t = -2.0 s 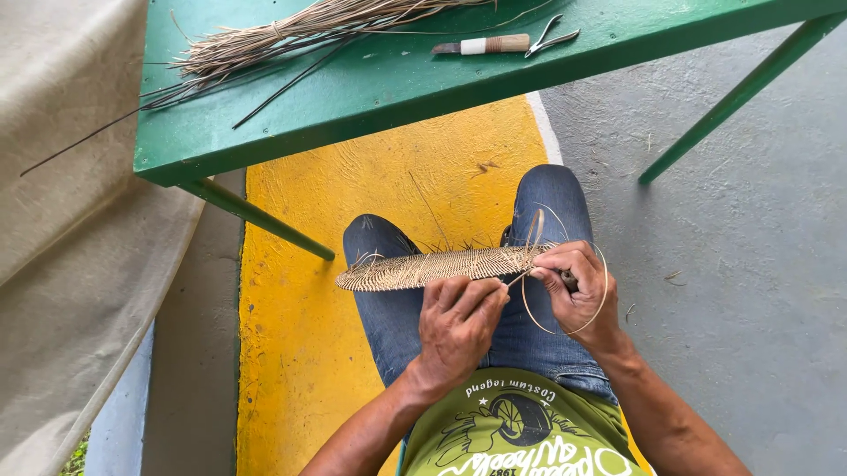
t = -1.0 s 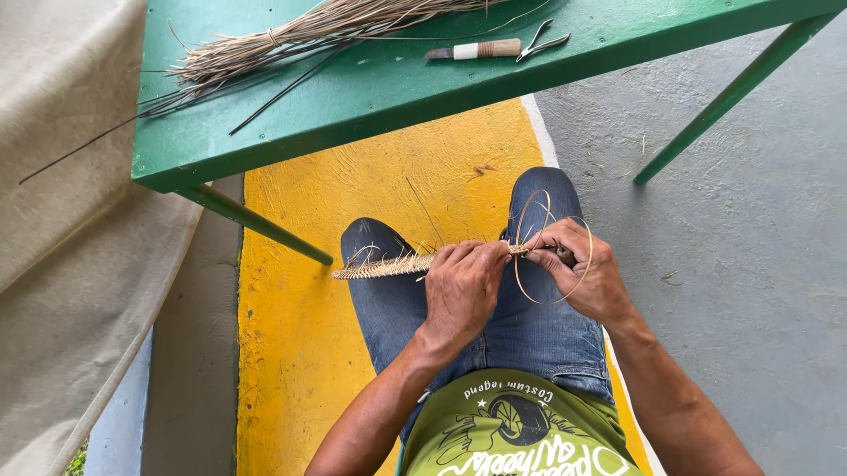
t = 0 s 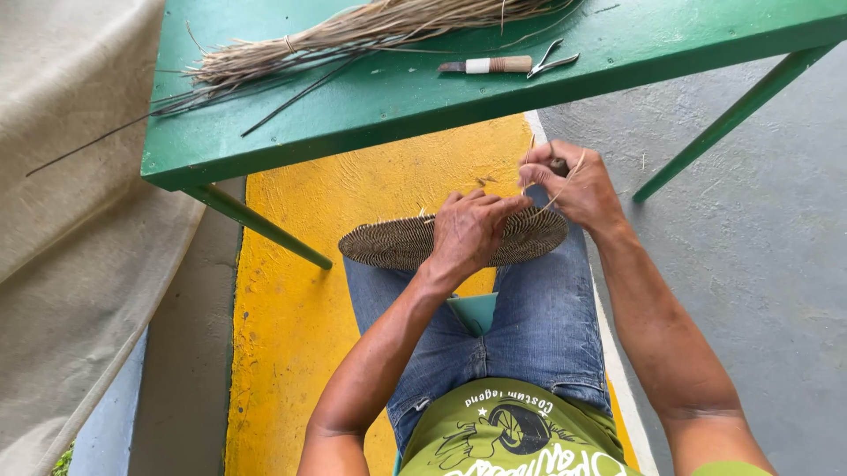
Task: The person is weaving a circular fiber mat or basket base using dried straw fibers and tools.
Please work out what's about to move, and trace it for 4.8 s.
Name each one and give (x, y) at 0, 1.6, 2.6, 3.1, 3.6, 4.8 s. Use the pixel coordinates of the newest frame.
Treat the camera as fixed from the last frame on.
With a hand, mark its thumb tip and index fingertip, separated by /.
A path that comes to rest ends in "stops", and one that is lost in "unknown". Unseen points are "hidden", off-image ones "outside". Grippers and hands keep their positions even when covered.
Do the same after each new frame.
thin straw weaving strand: (577, 164) hidden (510, 286) (505, 287) (530, 311) (624, 271)
awl with blue end: (557, 168) hidden (602, 228) (565, 254) (591, 212) (575, 195)
left hand: (509, 217)/(529, 200) (504, 194)/(512, 184) (513, 192)/(508, 205) (517, 198)/(512, 205) (510, 221)/(505, 208) (508, 229)/(502, 222)

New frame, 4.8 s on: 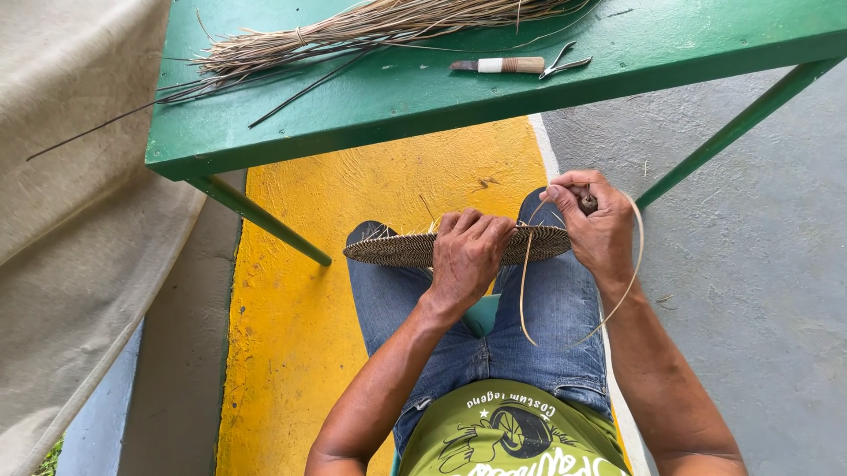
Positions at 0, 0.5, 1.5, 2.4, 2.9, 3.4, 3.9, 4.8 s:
thin straw weaving strand: (633, 280) (622, 314) (591, 94) (632, 112) (630, 98) (634, 128) (652, 147) (559, 59)
awl with blue end: (586, 202) (569, 213) (568, 225) (574, 220) (576, 224) (574, 237) (572, 237) (554, 176)
left hand: (517, 234)/(511, 227) (517, 234)/(511, 226) (506, 224)/(513, 209) (500, 202)/(506, 195) (518, 227)/(508, 225) (527, 234)/(509, 226) (519, 235)/(517, 230) (513, 224)/(534, 208)
right hand: (552, 191)/(556, 182) (535, 212)/(535, 202) (544, 217)/(540, 203) (538, 225)/(531, 210) (538, 220)/(543, 215) (541, 236)/(540, 226) (538, 236)/(538, 230) (527, 178)/(534, 180)

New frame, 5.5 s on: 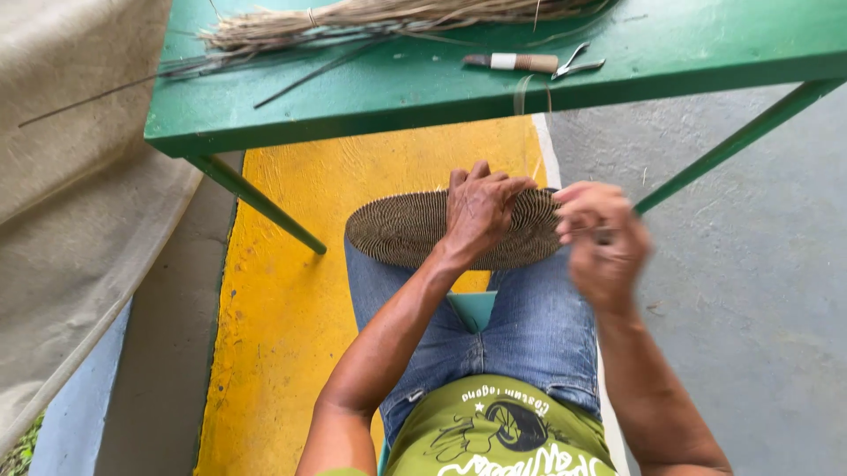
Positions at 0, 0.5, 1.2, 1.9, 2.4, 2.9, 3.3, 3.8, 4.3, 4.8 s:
thin straw weaving strand: (529, 82) (601, 258) (612, 223) (616, 238) (619, 247) (596, 232) (548, 153) (561, 83) (595, 88) (530, 42)
awl with blue end: (602, 237) (718, 328) (558, 187) (568, 199) (568, 199) (565, 206) (559, 235) (565, 229) (563, 184) (553, 204)
left hand: (522, 194)/(533, 186) (518, 193)/(533, 185) (515, 222)/(534, 203) (523, 218)/(522, 206) (522, 219)/(522, 208) (523, 211)/(525, 202) (523, 196)/(516, 197) (523, 194)/(515, 197) (522, 203)/(516, 199) (512, 192)/(526, 181)
right hand: (564, 205)/(565, 204) (635, 278)/(631, 274) (526, 187)/(524, 182) (535, 198)/(534, 193) (536, 198)/(534, 191) (535, 196)/(534, 187) (530, 213)/(534, 205) (528, 215)/(533, 192) (534, 177)/(539, 180) (537, 186)/(542, 175)

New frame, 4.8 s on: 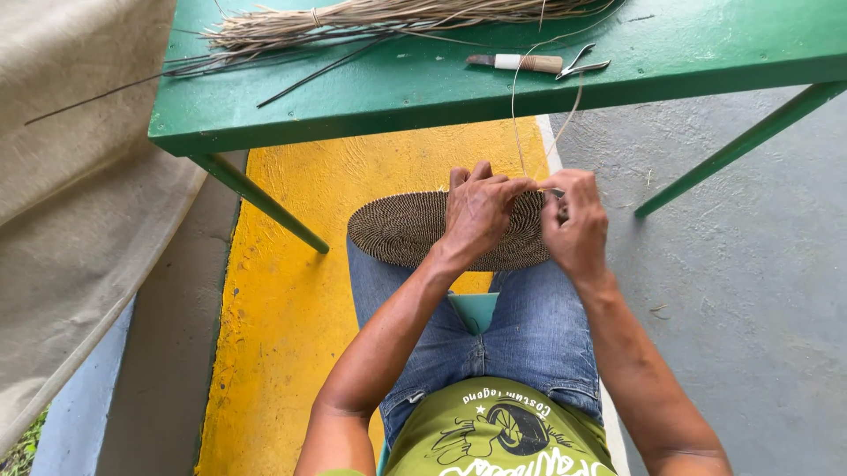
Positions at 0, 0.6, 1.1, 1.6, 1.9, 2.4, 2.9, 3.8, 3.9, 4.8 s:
thin straw weaving strand: (543, 44) (708, 247) (600, 232) (622, 235) (636, 234) (618, 233) (569, 165) (605, 88) (590, 71) (687, 245)
awl with blue end: (561, 209) (556, 199) (551, 190) (571, 193) (574, 195) (572, 199) (592, 218) (584, 169) (576, 157) (835, 287)
left hand: (520, 196)/(535, 184) (517, 191)/(538, 179) (519, 221)/(540, 205) (524, 216)/(528, 200) (524, 219)/(528, 204) (523, 220)/(524, 207) (529, 204)/(525, 202) (524, 215)/(532, 201) (518, 218)/(540, 200) (515, 203)/(539, 186)
right hand: (546, 189)/(551, 179) (737, 201)/(697, 204) (530, 175)/(525, 168) (539, 191)/(540, 186) (543, 192)/(545, 187) (539, 199)/(539, 194) (561, 197)/(563, 186) (550, 131)/(549, 137) (544, 117)/(543, 122) (693, 212)/(682, 205)

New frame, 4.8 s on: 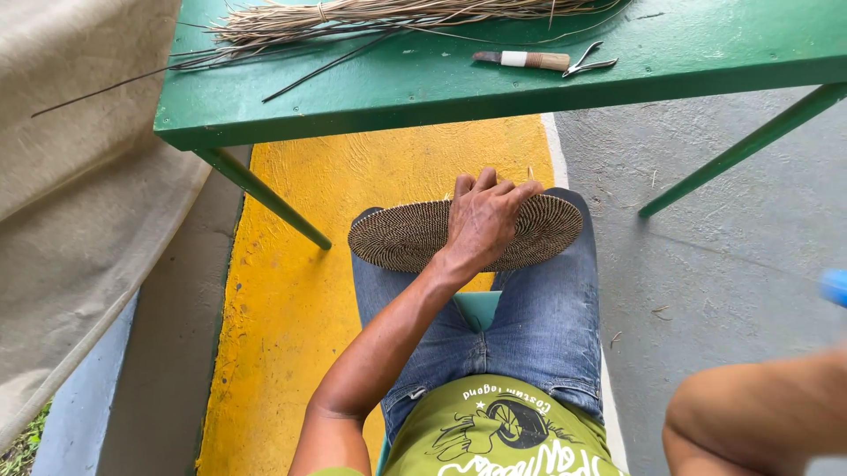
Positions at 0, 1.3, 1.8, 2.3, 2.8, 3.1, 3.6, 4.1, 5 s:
round woven fiber mat: (464, 234) (460, 249) (460, 249) (461, 249) (459, 268) (460, 267) (457, 244) (460, 237) (461, 235)
thin straw weaving strand: (688, 246) (610, 263) (616, 253) (612, 244) (629, 310) (632, 312) (622, 234) (613, 166) (545, 165)
awl with blue end: (835, 287) (578, 210) (579, 215) (589, 213) (590, 268) (590, 266) (581, 233) (565, 238) (566, 179)
left hand: (516, 204)/(540, 187) (516, 239)/(513, 222) (514, 239)/(512, 223) (509, 238)/(507, 226) (495, 279)/(502, 265) (493, 271)/(511, 262) (500, 234)/(504, 213) (516, 211)/(520, 198) (513, 210)/(536, 196)
right hand: (694, 213)/(683, 206) (542, 207)/(542, 196) (538, 215)/(534, 203) (549, 212)/(552, 180) (554, 269)/(549, 254) (555, 266)/(551, 254) (547, 231)/(545, 224) (534, 221)/(547, 204) (530, 187)/(527, 184)

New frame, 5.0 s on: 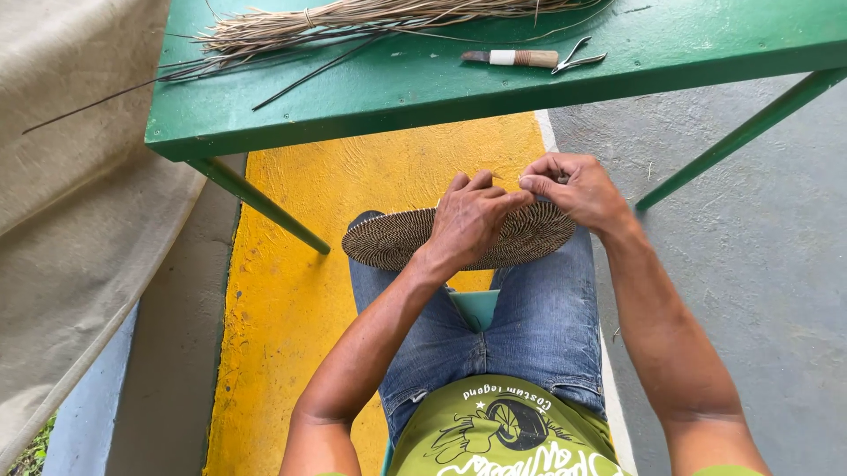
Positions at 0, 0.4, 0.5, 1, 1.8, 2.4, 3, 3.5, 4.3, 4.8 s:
thin straw weaving strand: (540, 165) (565, 113) (581, 139) (563, 97) (516, 134) (528, 213) (540, 290) (618, 296) (546, 178) (572, 98)
awl with blue end: (561, 178) (557, 228) (571, 229) (570, 178) (541, 226) (557, 209) (573, 192) (574, 196) (546, 234) (554, 182)
left hand: (509, 211)/(531, 196) (515, 202)/(529, 191) (510, 208)/(525, 192) (510, 217)/(527, 195) (507, 205)/(524, 191) (500, 200)/(519, 189) (506, 215)/(509, 195) (504, 217)/(508, 199) stops
right hand: (525, 187)/(522, 185) (529, 209)/(533, 202) (542, 203)/(546, 200) (548, 137)/(548, 136) (518, 205)/(522, 200) unknown

